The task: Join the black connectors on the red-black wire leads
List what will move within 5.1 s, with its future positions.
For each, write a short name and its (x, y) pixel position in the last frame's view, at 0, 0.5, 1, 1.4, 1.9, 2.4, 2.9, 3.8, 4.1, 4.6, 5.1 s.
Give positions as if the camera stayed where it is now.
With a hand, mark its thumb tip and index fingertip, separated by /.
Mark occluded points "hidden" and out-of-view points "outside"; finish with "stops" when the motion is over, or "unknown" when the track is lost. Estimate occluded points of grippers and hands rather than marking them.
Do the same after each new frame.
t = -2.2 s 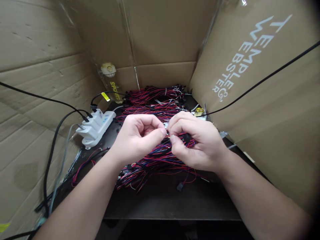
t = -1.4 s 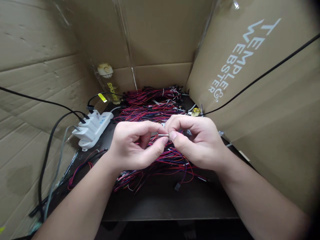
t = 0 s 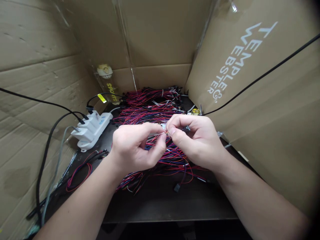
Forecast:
red-black wire lead with black connector: (185, 129) (175, 140) (175, 137) (176, 138) (175, 143) (173, 137) (172, 134) (174, 140) (177, 142) (174, 147) (182, 138)
red wire lead with white sleeve: (159, 134) (166, 134) (162, 130) (164, 133) (166, 134) (166, 131) (164, 128) (164, 128) (167, 130) (165, 135) (164, 140)
left hand: (163, 135)/(165, 134) (167, 136)/(169, 134) (167, 132)/(167, 134) (164, 135)/(168, 135) (166, 135)/(168, 133) (163, 133)/(166, 131) (161, 133)/(165, 131) (159, 131)/(167, 128) (163, 135)/(170, 132) (163, 140)/(168, 138) (162, 142)/(155, 155)
right hand: (168, 131)/(171, 138) (169, 132)/(172, 143) (167, 133)/(175, 143) (171, 132)/(175, 143) (171, 134)/(172, 143) (168, 125)/(167, 136) (166, 123)/(167, 134) (169, 128)/(173, 138) (171, 132)/(174, 141) (169, 138)/(171, 144) (170, 143)/(175, 150)

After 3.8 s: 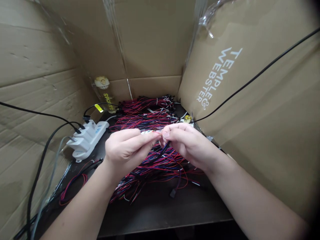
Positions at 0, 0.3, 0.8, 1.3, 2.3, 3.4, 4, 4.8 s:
red-black wire lead with black connector: (166, 146) (169, 148) (166, 153) (173, 144) (179, 143) (177, 143) (178, 147) (179, 148)
red wire lead with white sleeve: (158, 135) (160, 138) (158, 142) (158, 147) (160, 148) (158, 147) (159, 149) (153, 147)
left hand: (153, 139)/(160, 136) (157, 142)/(163, 139) (157, 147)/(161, 144) (156, 148)/(150, 161) (161, 149)/(163, 147) (159, 148)/(161, 151) (164, 149)/(158, 156) (157, 149)/(159, 148)
right hand: (162, 136)/(165, 145) (164, 139)/(166, 147) (162, 145)/(164, 150) (163, 149)/(167, 156) (165, 149)/(168, 155) (162, 151)/(165, 155) (163, 150)/(167, 158) (166, 149)/(170, 158)

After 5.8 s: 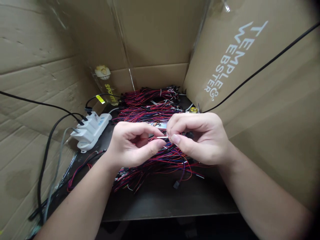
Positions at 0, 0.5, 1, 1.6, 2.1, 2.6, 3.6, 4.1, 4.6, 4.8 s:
left hand: (166, 142)/(164, 140) (162, 140)/(168, 139) (160, 140)/(171, 140) (159, 139)/(167, 141) (157, 138)/(167, 140) (158, 137)/(165, 136) (160, 137)/(160, 140) (159, 139)/(158, 141) (159, 139)/(161, 140) (158, 139)/(161, 140)
right hand: (171, 138)/(176, 146) (171, 137)/(176, 145) (170, 138)/(176, 145) (169, 137)/(171, 148) (168, 135)/(169, 145) (168, 133)/(169, 142) (166, 136)/(169, 145) stops

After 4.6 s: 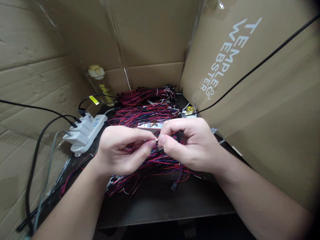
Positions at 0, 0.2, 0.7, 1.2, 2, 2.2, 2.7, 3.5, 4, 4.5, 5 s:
red-black wire lead with black connector: (179, 136) (179, 135) (179, 134) (179, 131) (183, 130) (182, 129) (182, 128) (179, 129) (179, 127) (179, 127) (179, 125)
red wire lead with white sleeve: (155, 141) (155, 140) (155, 138) (156, 135) (157, 135) (158, 135) (158, 134) (152, 135) (154, 133) (155, 134) (156, 132)
left hand: (154, 141)/(156, 143) (153, 141)/(156, 142) (154, 139)/(157, 140) (154, 138)/(161, 138) (158, 137)/(160, 138) (158, 137)/(163, 137) (158, 137)/(166, 134) (153, 137)/(155, 138) (154, 135)/(155, 136) (154, 135)/(155, 135) (155, 135)/(159, 132)
right hand: (161, 141)/(163, 149) (160, 140)/(164, 149) (160, 139)/(163, 148) (160, 136)/(162, 146) (160, 135)/(166, 145) (161, 136)/(166, 146) (160, 134)/(164, 144) (157, 135)/(161, 145) (158, 132)/(161, 143) (159, 131)/(158, 143) (159, 128)/(161, 138)

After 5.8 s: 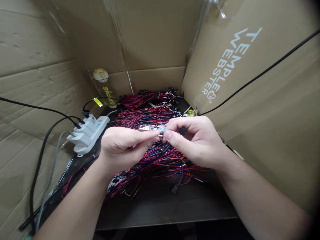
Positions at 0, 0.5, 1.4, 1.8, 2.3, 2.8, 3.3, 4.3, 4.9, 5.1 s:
red-black wire lead with black connector: (182, 131) (182, 130) (184, 144) (183, 145) (184, 141) (187, 146) (181, 141) (184, 138) (185, 131) (186, 132)
red wire lead with white sleeve: (159, 136) (157, 135) (155, 139) (156, 139) (157, 136) (155, 139) (152, 135) (159, 138) (159, 134) (160, 134)
left hand: (157, 139)/(165, 135) (153, 137)/(156, 137) (154, 139)/(154, 142) (152, 138)/(148, 144) (152, 137)/(147, 142) (153, 139)/(148, 144) (146, 133)/(139, 141) (158, 140)/(158, 139) (159, 138)/(163, 131) (153, 135)/(155, 142)
right hand: (163, 136)/(167, 143) (162, 132)/(165, 141) (160, 144)/(161, 145) (161, 143)/(165, 147) (159, 144)/(163, 141) (159, 144)/(163, 148) (161, 142)/(163, 144) (164, 141)/(163, 147) (161, 141)/(165, 141) (163, 139)/(163, 141)

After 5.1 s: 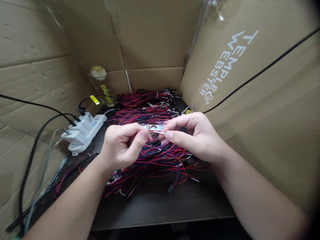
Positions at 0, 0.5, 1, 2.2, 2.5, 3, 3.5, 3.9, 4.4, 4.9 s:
red-black wire lead with black connector: (183, 131) (186, 138) (183, 139) (179, 140) (179, 141) (179, 141) (178, 140) (184, 143) (180, 143) (179, 137)
red wire lead with white sleeve: (157, 132) (153, 131) (152, 129) (153, 133) (153, 133) (152, 133) (152, 133) (150, 134) (149, 132) (153, 131)
left hand: (150, 133)/(151, 140) (148, 132)/(149, 141) (143, 125)/(147, 131) (140, 124)/(145, 135) (141, 124)/(145, 135) (141, 122)/(144, 134) (140, 123)/(144, 134) (144, 129)/(146, 139) (141, 124)/(144, 134) (140, 124)/(143, 134)
right hand: (160, 137)/(160, 139) (157, 136)/(161, 142) (159, 137)/(166, 143) (163, 140)/(164, 143) (163, 142)/(164, 144) (162, 142)/(163, 145) (160, 142)/(163, 144) (157, 139)/(157, 144) (156, 140)/(160, 145) (159, 137)/(166, 143)

